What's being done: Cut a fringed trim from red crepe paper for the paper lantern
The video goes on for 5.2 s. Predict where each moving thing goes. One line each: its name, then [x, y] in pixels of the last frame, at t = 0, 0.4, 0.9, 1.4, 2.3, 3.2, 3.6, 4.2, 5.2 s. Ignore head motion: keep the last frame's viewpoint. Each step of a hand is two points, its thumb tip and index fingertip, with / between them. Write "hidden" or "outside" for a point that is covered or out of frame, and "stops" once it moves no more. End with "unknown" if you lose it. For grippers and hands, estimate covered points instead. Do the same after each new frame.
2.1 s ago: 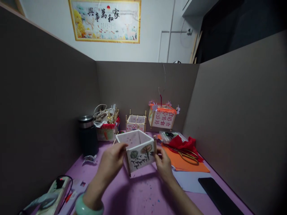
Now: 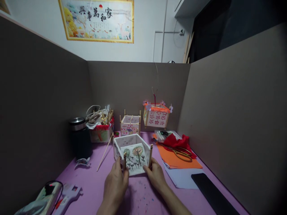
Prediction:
white painted lantern frame with wooden posts: [131, 148] [124, 146] [126, 151] [127, 151] [127, 151] [127, 146] [127, 147] stops
white panel painted with trees: [135, 159] [141, 143] [140, 159] [141, 167] [140, 194] [128, 162] stops
left hand: [126, 168]/[125, 159] [121, 163]/[120, 161] [121, 165]/[122, 164] [118, 148]/[118, 143] [115, 148]/[117, 143] [115, 147]/[117, 142] [115, 148]/[117, 143] [117, 149]/[117, 145] [117, 151]/[116, 150]
right hand: [146, 166]/[144, 161] [148, 139]/[145, 139] [140, 143]/[137, 143] [146, 151]/[143, 142] [146, 175]/[140, 173] [136, 161]/[135, 155] [136, 163]/[135, 164] [140, 168]/[138, 169] [140, 168]/[139, 171]

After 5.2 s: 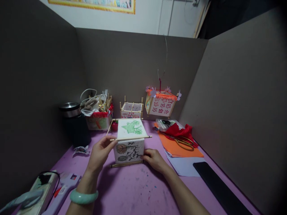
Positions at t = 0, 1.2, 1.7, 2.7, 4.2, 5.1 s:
white painted lantern frame with wooden posts: [130, 137] [130, 138] [128, 139] [129, 134] [137, 133] [136, 134]
white panel painted with trees: [129, 151] [129, 153] [128, 154] [134, 149] [136, 168] [137, 156]
left hand: [118, 141]/[117, 139] [115, 143]/[113, 141] [115, 144]/[113, 143] [115, 153]/[115, 154] [136, 147]/[137, 147] [129, 149]/[131, 150]
right hand: [143, 157]/[142, 160] [143, 157]/[140, 158] [135, 144]/[134, 142] [145, 135]/[145, 135] [149, 150]/[148, 152] [149, 142]/[146, 144]

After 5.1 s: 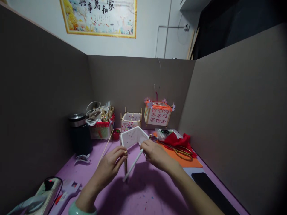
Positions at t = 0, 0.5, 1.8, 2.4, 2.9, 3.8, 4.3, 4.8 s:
white painted lantern frame with wooden posts: [133, 142] [131, 142] [137, 139] [138, 141] [137, 143] [136, 144] [134, 148] [132, 146]
white panel painted with trees: [134, 164] [137, 155] [138, 163] [142, 157] [140, 160] [139, 157] [142, 154] [136, 146]
left hand: [126, 156]/[128, 157] [128, 156]/[130, 156] [134, 155]/[136, 152] [133, 156]/[133, 147] [130, 153]/[131, 155] [133, 158]/[133, 141] [123, 141]/[123, 138] [120, 145]/[120, 143]
right hand: [146, 150]/[142, 152] [140, 145]/[138, 146] [134, 146]/[134, 147] [151, 147]/[148, 144] [155, 153]/[152, 150] [150, 155]/[147, 154] [151, 152]/[148, 151] unknown

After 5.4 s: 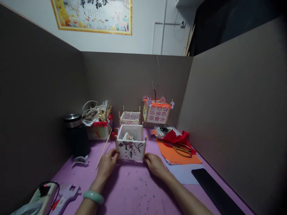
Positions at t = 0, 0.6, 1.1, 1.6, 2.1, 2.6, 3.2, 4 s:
white panel painted with trees: [130, 137] [130, 137] [129, 136] [140, 136] [140, 136] [140, 136] [141, 133] [142, 133]
right hand: [146, 159]/[142, 160] [143, 142]/[140, 143] [130, 143]/[126, 142] [142, 137]/[139, 135] [143, 141]/[139, 134] unknown

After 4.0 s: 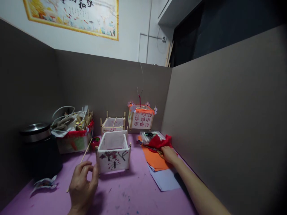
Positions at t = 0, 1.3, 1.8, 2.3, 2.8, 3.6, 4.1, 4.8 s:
gold-handled scissors: hidden [142, 182] [142, 182] [142, 182] [140, 165] stops
red crepe paper sheet: [161, 142] [158, 149] [142, 189] [126, 194] [124, 186] outside [108, 201] outside
left hand: [96, 166]/[95, 170] [105, 172]/[105, 177] [127, 196]/[130, 189] [101, 206]/[101, 182] [101, 202]/[102, 183] outside outside/[25, 205] outside

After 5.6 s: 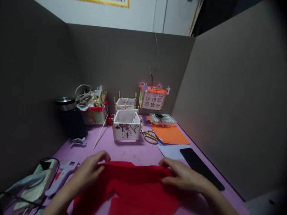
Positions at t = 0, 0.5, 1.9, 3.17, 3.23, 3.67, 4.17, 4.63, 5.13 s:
red crepe paper sheet: [137, 185] [133, 172] [129, 169] [129, 167] [129, 167] [129, 170] [130, 165] [132, 173] [131, 175]
left hand: [104, 163]/[107, 165] [89, 144]/[94, 141] [120, 182]/[118, 164] [104, 175]/[98, 170] [103, 174]/[99, 169] [108, 195]/[111, 181] [110, 187]/[122, 176] [118, 189]/[126, 172] [119, 161]/[119, 153]
right hand: [167, 178]/[161, 171] [168, 158]/[168, 160] [145, 189]/[144, 166] [158, 198]/[154, 187] [163, 197]/[159, 189] [176, 198]/[171, 198] [180, 180]/[177, 181] [155, 184]/[147, 176] [161, 162]/[159, 153]

